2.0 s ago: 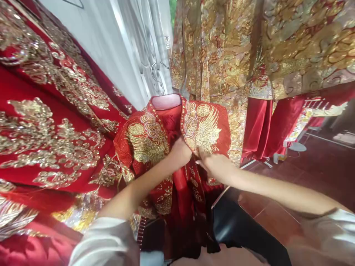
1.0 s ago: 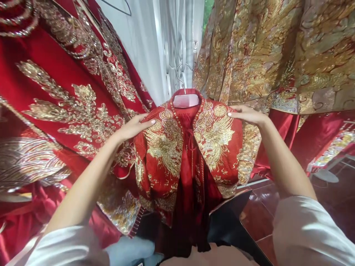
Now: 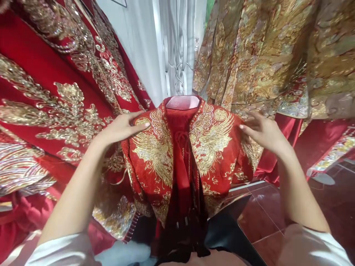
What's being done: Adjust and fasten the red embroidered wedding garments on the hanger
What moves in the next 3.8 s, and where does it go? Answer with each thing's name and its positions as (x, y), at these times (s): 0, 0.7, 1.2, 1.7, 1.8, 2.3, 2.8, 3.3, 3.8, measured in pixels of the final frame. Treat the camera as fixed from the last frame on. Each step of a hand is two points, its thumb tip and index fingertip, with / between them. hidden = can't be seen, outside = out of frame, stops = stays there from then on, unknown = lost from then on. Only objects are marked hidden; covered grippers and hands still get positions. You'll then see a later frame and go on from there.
red jacket with gold phoenix embroidery: (183, 154) (186, 148) (184, 140) (186, 138) (186, 138) (188, 143) stops
left hand: (150, 125)/(148, 118) (148, 120)/(137, 126) (138, 169)/(136, 167) (161, 202)/(162, 203) (165, 207)/(163, 206) (188, 220)/(185, 216) (188, 218)/(186, 207) (188, 215)/(185, 205) (188, 214)/(185, 206)
right hand: (235, 129)/(237, 126) (234, 119)/(233, 120) (244, 176)/(242, 178) (216, 202)/(220, 203) (215, 201)/(219, 201) (192, 222)/(195, 215) (194, 218)/(197, 214) (192, 216)/(196, 213) (192, 210)/(196, 210)

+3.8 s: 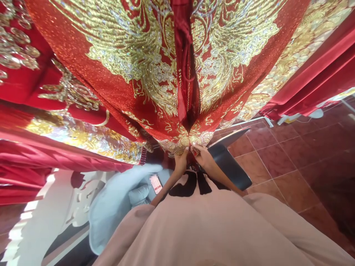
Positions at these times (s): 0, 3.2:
red jacket with gold phoenix embroidery: (186, 63) (174, 67)
left hand: (188, 147)/(184, 142) (186, 137)/(186, 136)
right hand: (192, 144)/(196, 144) (181, 123)/(182, 124)

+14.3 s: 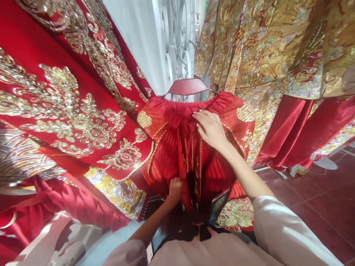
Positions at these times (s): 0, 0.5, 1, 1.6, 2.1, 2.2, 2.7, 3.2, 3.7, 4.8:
red pleated skirt: (191, 151) (196, 154) (196, 159) (196, 161) (194, 162) (194, 161) (196, 159) (192, 158) (194, 158) (195, 159)
left hand: (182, 183)/(183, 184) (198, 132)/(201, 123) (194, 130)/(194, 131) (191, 131)/(193, 133) (189, 139)/(189, 143) (188, 146)/(187, 149) (194, 155)/(187, 164) (190, 157)/(183, 163) (189, 160)/(187, 166) (185, 142)/(186, 135)
right hand: (199, 126)/(191, 118) (207, 126)/(205, 122) (202, 126)/(200, 128) (194, 140)/(196, 142) (189, 137)/(189, 134) (190, 140)/(186, 136) (191, 144)/(190, 144) (188, 147)/(189, 148) (184, 149)/(184, 150) (192, 144)/(189, 145)

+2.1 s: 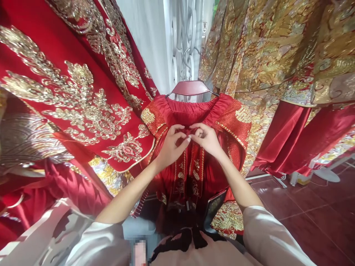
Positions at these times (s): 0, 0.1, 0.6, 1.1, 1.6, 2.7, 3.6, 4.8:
left hand: (189, 135)/(188, 139) (188, 142)/(187, 145) (193, 150)/(185, 159) (188, 152)/(182, 157) (188, 155)/(185, 161) (185, 138)/(186, 132) (187, 136)/(191, 136) (135, 112)/(137, 108)
right hand: (189, 134)/(189, 131) (189, 137)/(186, 133) (191, 140)/(189, 141) (187, 143)/(188, 144) (183, 144)/(183, 146) (191, 142)/(189, 143) (192, 155)/(190, 158) (239, 105)/(246, 100)

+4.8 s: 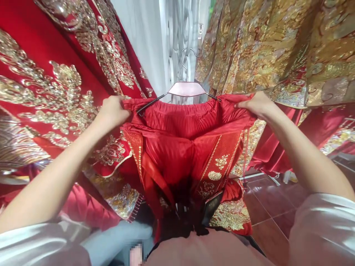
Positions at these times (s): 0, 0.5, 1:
red pleated skirt: (186, 159) (186, 179) (185, 176)
left hand: (129, 115)/(131, 110) (148, 156)/(148, 157) (145, 132)/(139, 137)
right hand: (235, 108)/(242, 103) (229, 135)/(231, 135) (244, 99)/(236, 108)

